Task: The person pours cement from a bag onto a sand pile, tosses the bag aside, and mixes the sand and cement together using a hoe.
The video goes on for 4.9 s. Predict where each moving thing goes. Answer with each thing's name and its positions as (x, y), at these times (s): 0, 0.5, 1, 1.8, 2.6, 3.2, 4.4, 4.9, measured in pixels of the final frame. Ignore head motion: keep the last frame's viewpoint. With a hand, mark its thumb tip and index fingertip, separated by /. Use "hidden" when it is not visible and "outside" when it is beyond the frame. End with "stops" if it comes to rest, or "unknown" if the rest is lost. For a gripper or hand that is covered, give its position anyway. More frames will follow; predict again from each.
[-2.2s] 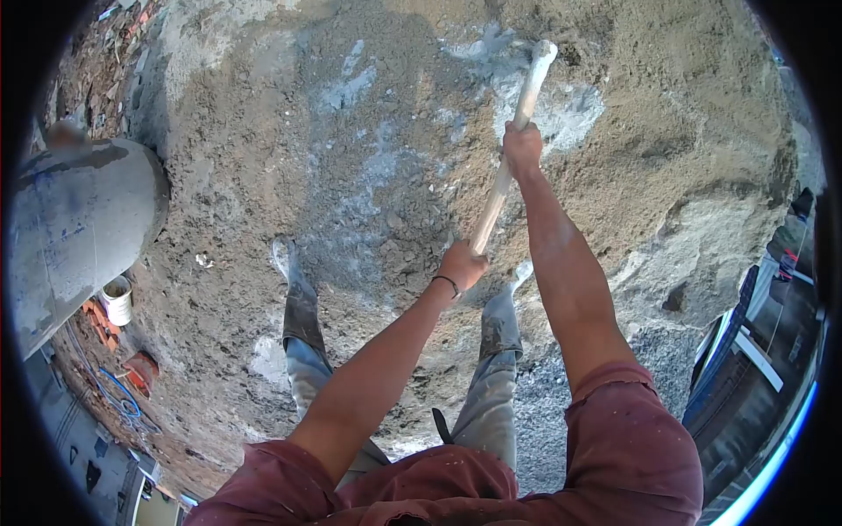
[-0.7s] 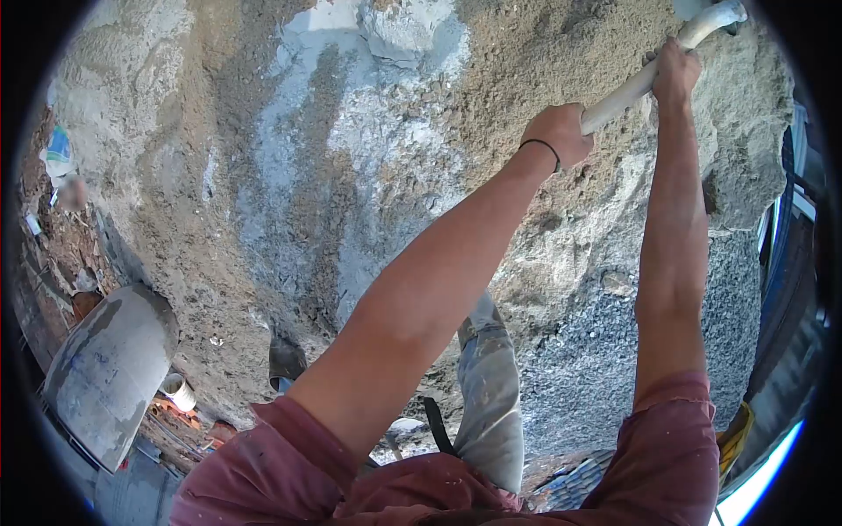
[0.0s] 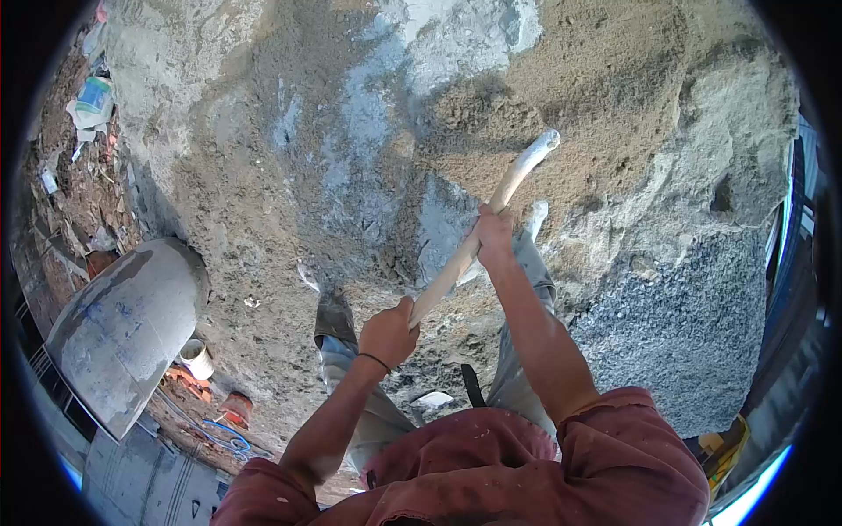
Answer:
wooden-handled hoe: (489, 217) (522, 207) (486, 140) (404, 379) (540, 54) (442, 267) (394, 9) (357, 162)
left hand: (416, 323)/(406, 310) (410, 362)/(399, 358) (471, 235)/(453, 222) (349, 473)/(339, 468) (524, 140)/(511, 129) (402, 409)/(392, 396) (414, 63)/(400, 74) (382, 286)/(377, 276)
right hand: (480, 201)/(484, 206) (471, 249)/(485, 234) (479, 115)/(481, 121) (382, 385)/(396, 381) (529, 32)/(530, 45) (426, 251)/(429, 255) outside (344, 150)/(355, 157)

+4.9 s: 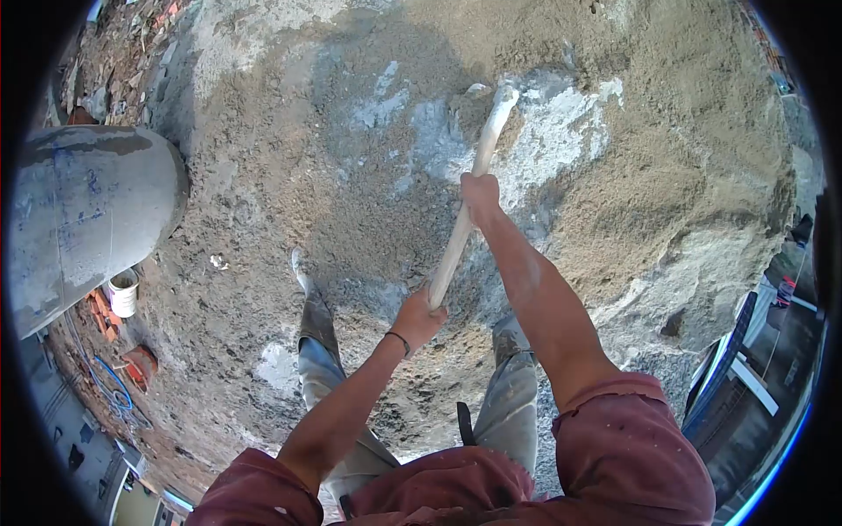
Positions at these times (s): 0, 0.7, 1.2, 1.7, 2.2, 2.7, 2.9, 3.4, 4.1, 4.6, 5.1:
wooden-handled hoe: (475, 188) (510, 280) (523, 205) (444, 385) (490, 176) (444, 128) (458, 163) (453, 363) (593, 158) (509, 270) (487, 364)
left hand: (444, 307)/(436, 296) (386, 420)/(372, 411) (507, 291)/(491, 282) (370, 489)/(358, 474) (394, 348)/(377, 344) (456, 195)/(447, 197) (471, 264)/(459, 267) (344, 480)/(331, 472) (580, 222)/(567, 225) (448, 397)/(429, 390) (371, 480)/(349, 472)
right hand: (463, 171)/(463, 181) (459, 308)/(465, 310) (512, 186)/(513, 194) (425, 382)/(432, 385) (452, 201)/(462, 194) (434, 105)/(448, 100) (447, 154)/(458, 151) (436, 362)/(436, 365) (588, 135)/(598, 139) (490, 264)/(487, 271) (464, 390)/(465, 393)

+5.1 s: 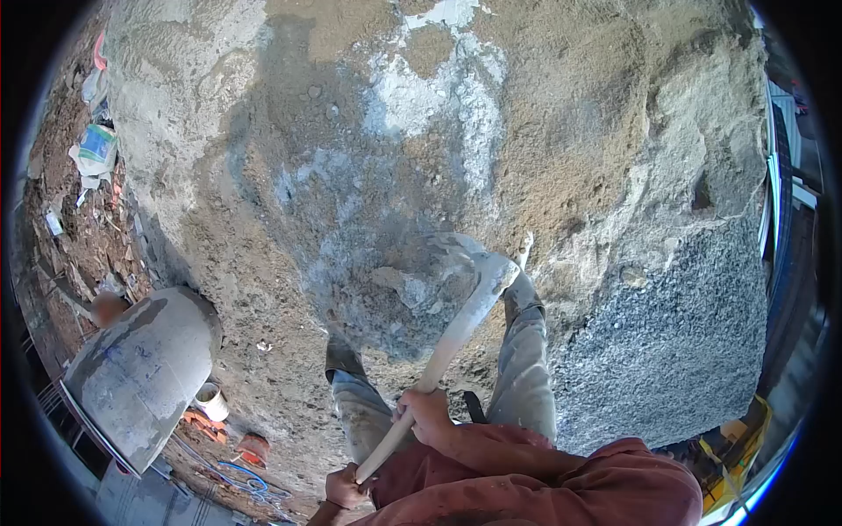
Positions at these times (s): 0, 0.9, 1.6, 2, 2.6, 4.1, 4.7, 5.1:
wooden-handled hoe: (441, 358) (477, 221) (561, 285) (522, 232) (427, 412) (438, 328) (446, 87) (399, 87)
left hand: (377, 475)/(359, 472) (475, 323)/(467, 323) (466, 397)/(455, 389) (505, 300)/(494, 297) (362, 505)/(352, 502) (408, 451)/(397, 443) (403, 247)/(394, 248) (407, 140)/(409, 162)
right hand: (401, 395)/(403, 396) (465, 202)/(475, 201) (551, 287)/(551, 286) (522, 204)/(535, 203) (402, 424)/(419, 417) (421, 331)/(430, 334) (417, 95)/(433, 87) (394, 94)/(422, 66)

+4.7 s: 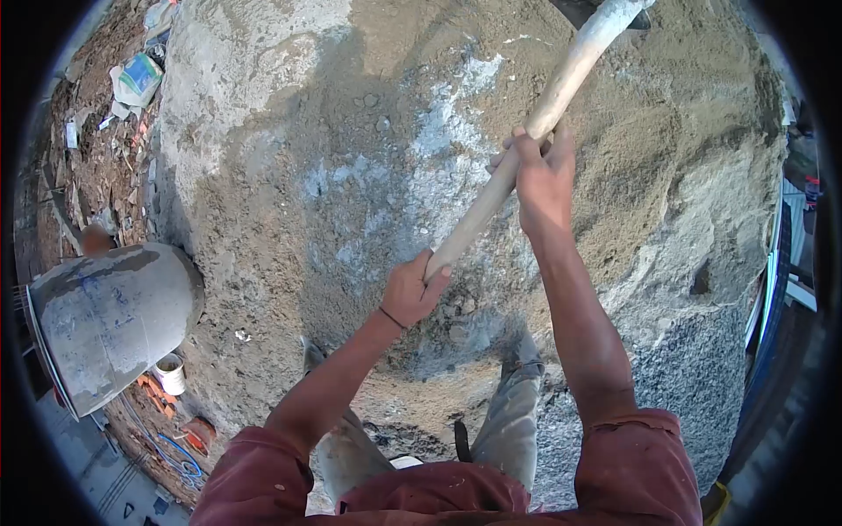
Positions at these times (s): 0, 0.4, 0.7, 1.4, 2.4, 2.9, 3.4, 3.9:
wooden-handled hoe: (537, 129) (467, 118) (449, 201) (411, 371) (366, 277) (408, 384) (556, 72) (479, 212)
left hand: (449, 266)/(435, 266) (463, 170)/(457, 191) (432, 286)/(422, 301) (329, 475)/(321, 470) (360, 397)/(368, 410) (335, 500)/(320, 496) (560, 102)/(544, 121) (469, 293)/(458, 318)
right hand: (519, 127)/(531, 125) (457, 124)/(489, 106) (441, 183)/(464, 172) (378, 382)/(389, 378) (360, 245)/(375, 244) (378, 392)/(380, 393) (555, 37)/(570, 30) (470, 210)/(498, 196)

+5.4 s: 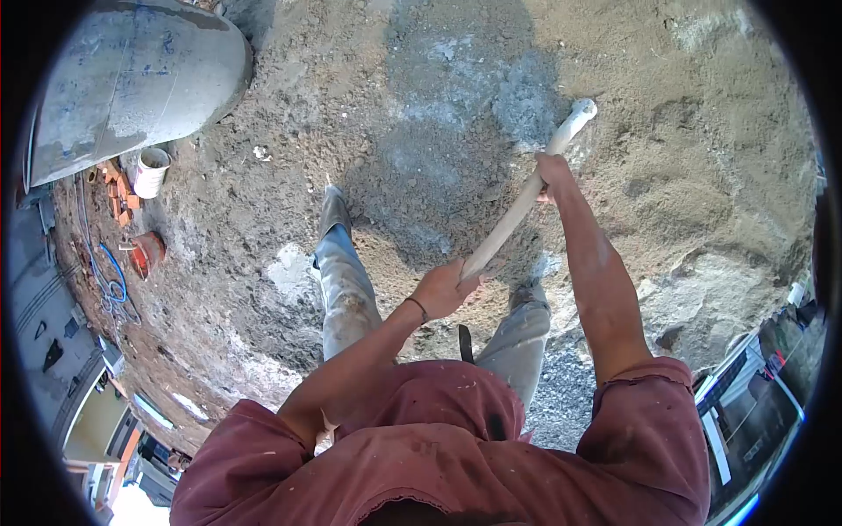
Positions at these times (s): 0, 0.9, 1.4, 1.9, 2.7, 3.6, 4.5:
wooden-handled hoe: (533, 188) (398, 279) (387, 275) (401, 319) (346, 290) (373, 214) (467, 303)
left hand: (483, 274)/(464, 273) (323, 366)/(315, 363) (302, 349)/(299, 342) (315, 400)/(307, 386) (261, 315)/(258, 300) (315, 274)/(310, 268) (399, 300)/(402, 290)
right hand: (532, 156)/(533, 166) (416, 246)/(426, 253) (404, 242)/(410, 250) (396, 300)/(403, 302) (360, 269)/(360, 276) (392, 186)/(403, 196) (517, 300)/(515, 296)

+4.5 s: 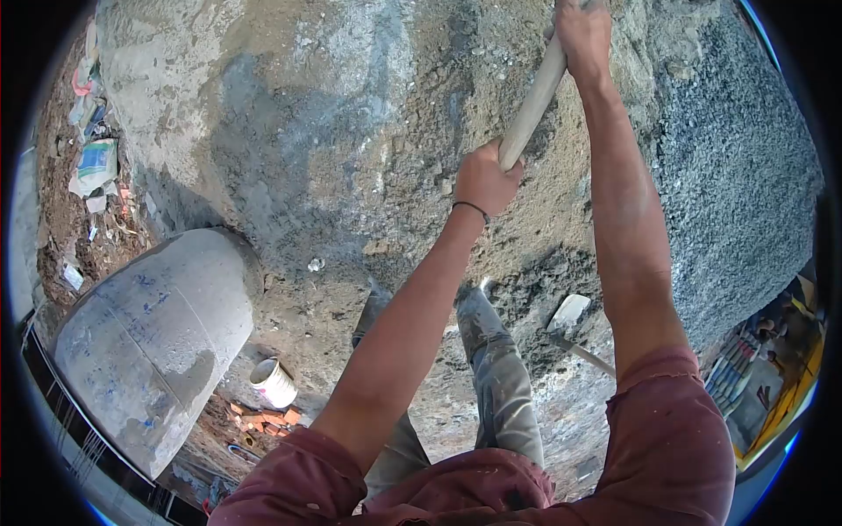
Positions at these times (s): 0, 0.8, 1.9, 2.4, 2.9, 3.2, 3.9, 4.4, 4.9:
wooden-handled hoe: (553, 66) (491, 300) (537, 308) (460, 2) (363, 190) (368, 278) (461, 72) (483, 269) (501, 141)
left hand: (521, 160)/(510, 152) (455, 424)/(449, 412) (484, 425)/(480, 412) (441, 134)/(431, 117) (377, 322)/(371, 307) (367, 411)/(360, 406) (474, 159)/(469, 155) (484, 405)/(477, 390) (503, 309)/(498, 294)
right hand: outside/(558, 4) (476, 308)/(483, 312) (519, 313)/(531, 312) outside (353, 189)/(380, 173) (355, 300)/(374, 293) (445, 40)/(463, 49) (468, 281)/(488, 270) (469, 144)/(495, 143)

